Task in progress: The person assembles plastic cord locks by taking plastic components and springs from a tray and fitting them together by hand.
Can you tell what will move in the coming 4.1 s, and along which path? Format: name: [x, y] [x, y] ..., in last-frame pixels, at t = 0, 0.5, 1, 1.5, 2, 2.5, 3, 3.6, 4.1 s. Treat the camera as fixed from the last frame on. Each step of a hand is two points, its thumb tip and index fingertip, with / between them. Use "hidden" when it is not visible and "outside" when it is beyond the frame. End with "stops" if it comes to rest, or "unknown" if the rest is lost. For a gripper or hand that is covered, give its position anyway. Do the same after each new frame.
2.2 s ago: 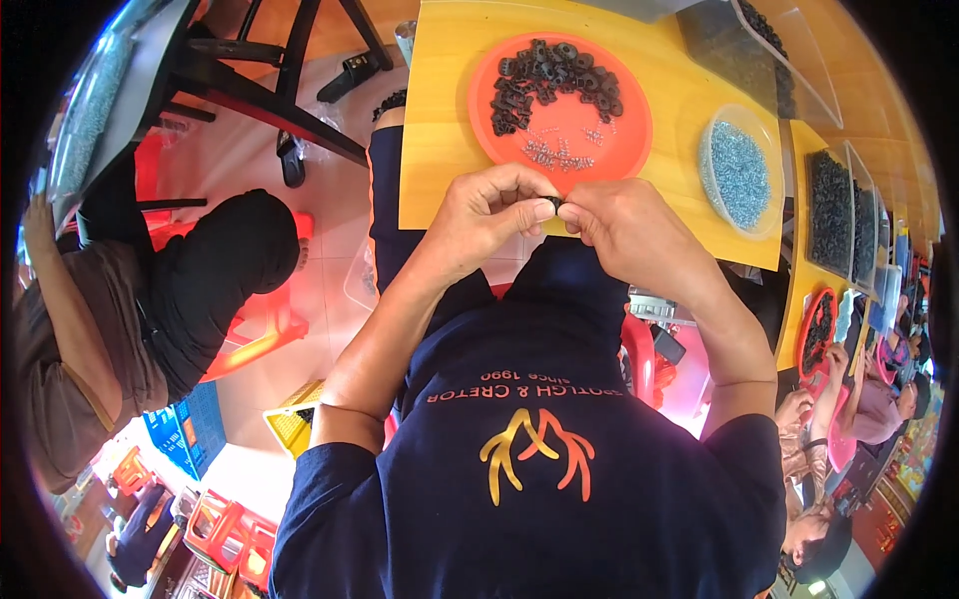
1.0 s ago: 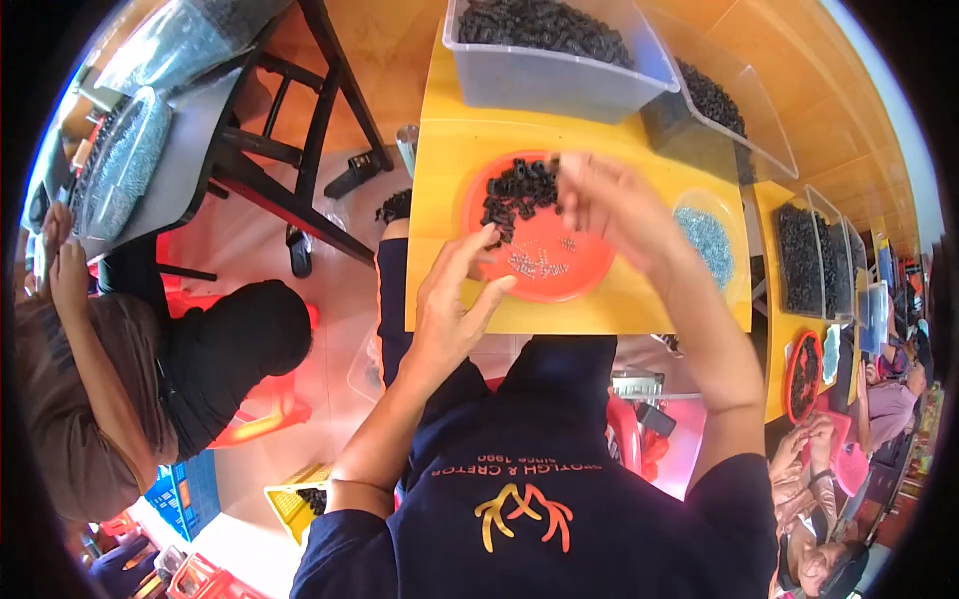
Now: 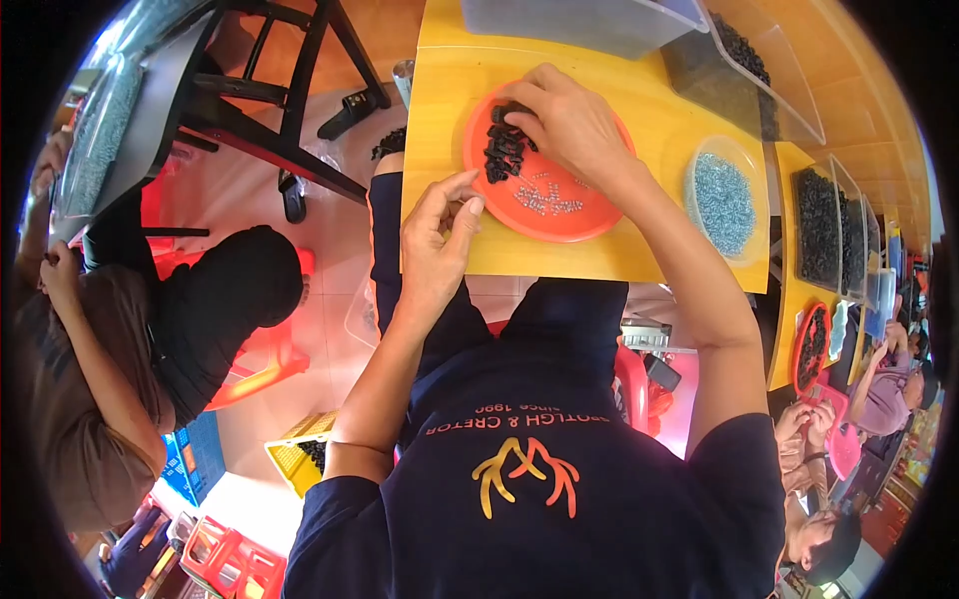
black cord lock housing: hidden [486, 105] [506, 171] [473, 212] [475, 207] [482, 198] [510, 195] [517, 227] [476, 207]
small metal spring: hidden hidden hidden hidden hidden hidden [528, 187] [523, 228] hidden
left hand: [478, 201]/[475, 173] [478, 203]/[475, 175] [501, 193]/[494, 156] [474, 221]/[465, 206] [475, 213]/[468, 191] [468, 199]/[473, 181] [494, 201]/[500, 181] [515, 234]/[518, 217] [463, 213]/[469, 197]
right hand: [516, 115]/[509, 97] [501, 107]/[496, 95] [526, 180]/[525, 164] [565, 168]/[561, 162] [530, 170]/[539, 163] [540, 163]/[542, 159] [536, 182]/[526, 167] [528, 225]/[533, 216] [517, 179]/[514, 169]

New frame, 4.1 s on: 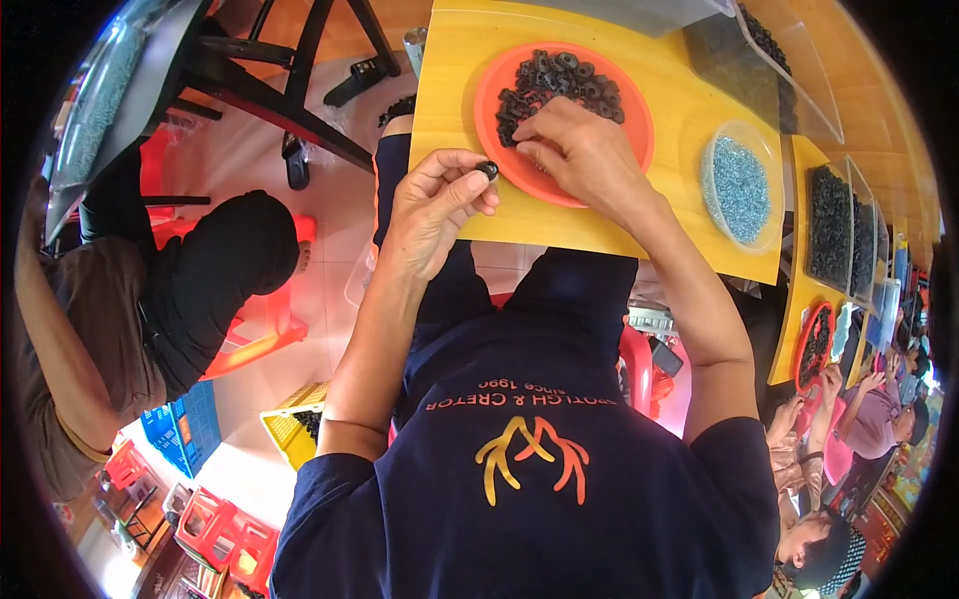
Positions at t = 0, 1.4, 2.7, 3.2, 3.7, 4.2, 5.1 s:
black cord lock housing: [487, 171] [479, 161] [520, 151] [526, 160] [542, 184] [540, 170] [535, 163]
black cord lock plunger: hidden hidden [542, 145] [541, 157] [558, 184] [557, 169] [551, 162]
left hand: [473, 177]/[480, 160] [472, 168]/[472, 147] [508, 158]/[511, 140] [517, 169]/[516, 150] [534, 189]/[536, 170] [534, 175]/[534, 158] [523, 164]/[527, 148]
right hand: [530, 145]/[528, 136] [509, 149]/[518, 147] [558, 138]/[544, 136] [547, 157]/[543, 158] [566, 196]/[579, 192] [564, 173]/[569, 179] [559, 163]/[569, 178]

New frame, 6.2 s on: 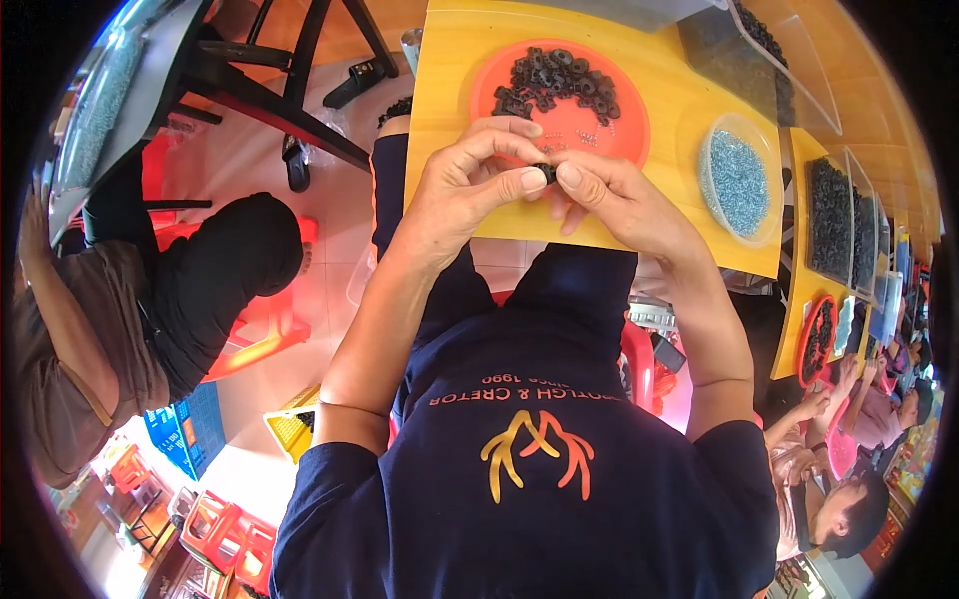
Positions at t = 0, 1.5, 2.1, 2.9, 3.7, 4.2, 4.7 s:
black cord lock housing: hidden hidden hidden [538, 139] [516, 189] [505, 161] [523, 193]
small metal spring: hidden hidden hidden hidden hidden [540, 145] [536, 191]
left hand: [535, 175]/[537, 155] [477, 159]/[469, 127] [477, 163]/[471, 128] [516, 154]/[514, 117] [513, 201]/[509, 185] [493, 166]/[499, 153] [514, 195]/[517, 182]
right hand: [562, 168]/[541, 197] [592, 80]/[588, 72] [548, 89]/[554, 73] [552, 147]/[543, 125] [564, 129]/[561, 121] [549, 144]/[552, 136] [544, 192]/[545, 185]

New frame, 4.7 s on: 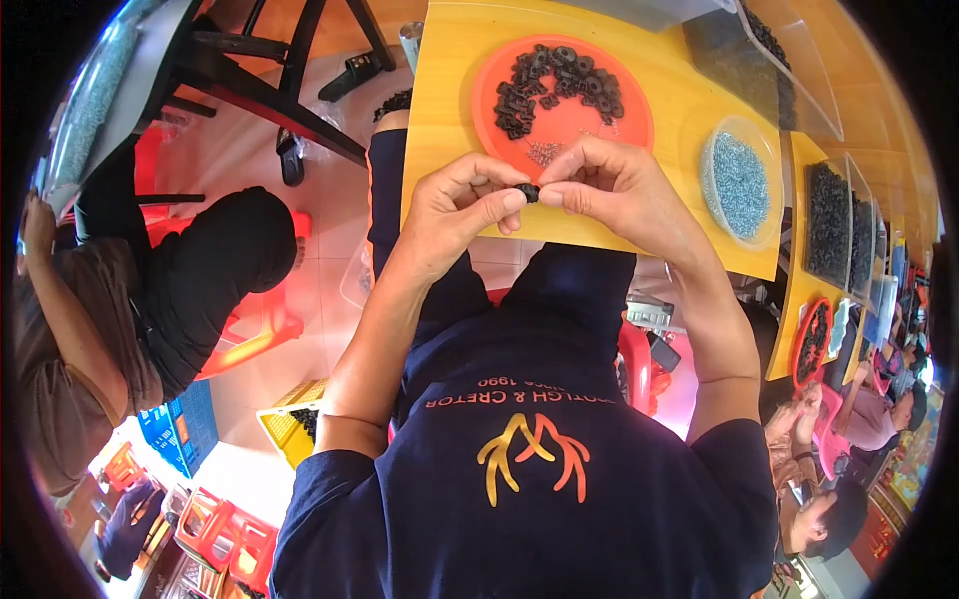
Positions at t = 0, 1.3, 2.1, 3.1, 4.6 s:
black cord lock housing: [526, 193] [476, 160] [490, 154] [529, 170] [550, 200]
black cord lock plunger: hidden [509, 141] [515, 140] [547, 173] [569, 202]
left hand: [517, 195]/[519, 181] [460, 163]/[469, 147] [476, 162]/[481, 143] [523, 179]/[527, 162] [556, 203]/[558, 195]
right hand: [548, 193]/[548, 186] [518, 156]/[528, 139] [525, 135]/[508, 131] [560, 176]/[549, 158] [573, 204]/[584, 223]

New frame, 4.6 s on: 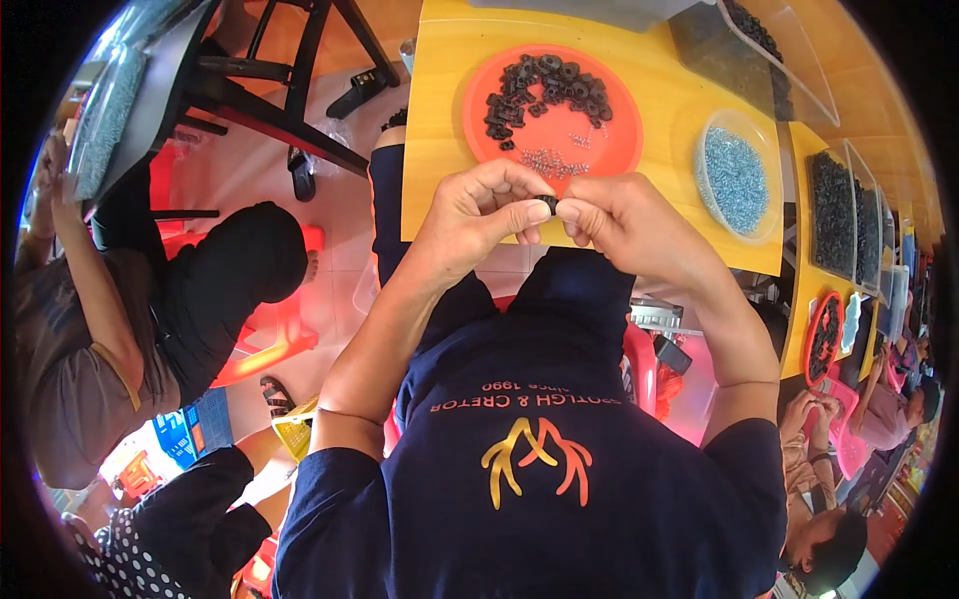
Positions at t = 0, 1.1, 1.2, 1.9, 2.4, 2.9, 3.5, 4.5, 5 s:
black cord lock housing: [545, 205] [596, 24] outside outside [549, 5] [549, 5] outside hidden hidden
left hand: [543, 207]/[545, 199] [501, 168]/[489, 112] [494, 165]/[480, 114] [458, 170]/[459, 143] [464, 135]/[464, 114] [471, 28]/[439, 2] [424, 7]/[417, 4] outside [438, 9]/outside
right hand: [559, 207]/[573, 225] [612, 13]/[583, 33] outside/[591, 1] outside outside [622, 32]/[602, 41] [635, 111]/[619, 117] [556, 80]/[553, 71] [539, 74]/[530, 60]

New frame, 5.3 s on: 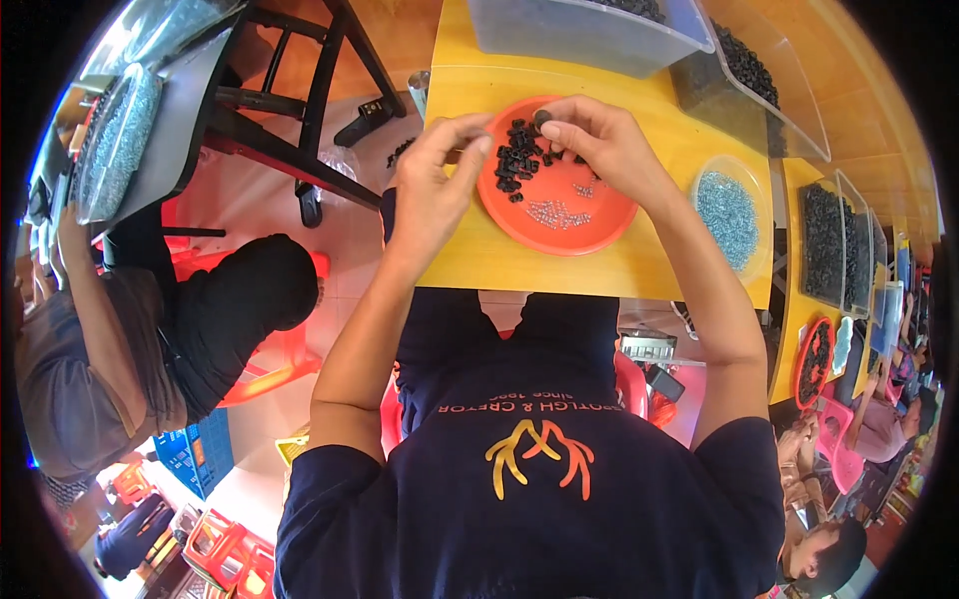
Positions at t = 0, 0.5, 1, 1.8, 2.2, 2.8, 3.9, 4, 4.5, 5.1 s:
black cord lock housing: [542, 118] [547, 227] [508, 253] [540, 217] [531, 211] [518, 211] [515, 218] stops
left hand: [484, 142]/[486, 120] [542, 237]/[539, 224] [505, 265]/[506, 247] [539, 228]/[535, 211] [531, 222]/[526, 205] [518, 223]/[514, 206] [514, 230]/[512, 215] stops
right hand: [547, 131]/[539, 121] [565, 240]/[555, 214] [597, 192]/[599, 183] [579, 182]/[567, 182] [583, 187]/[586, 183] [612, 173]/[616, 164] [605, 181]/[604, 173] [608, 184]/[604, 174] [580, 181]/[584, 172] [592, 197]/[590, 186]

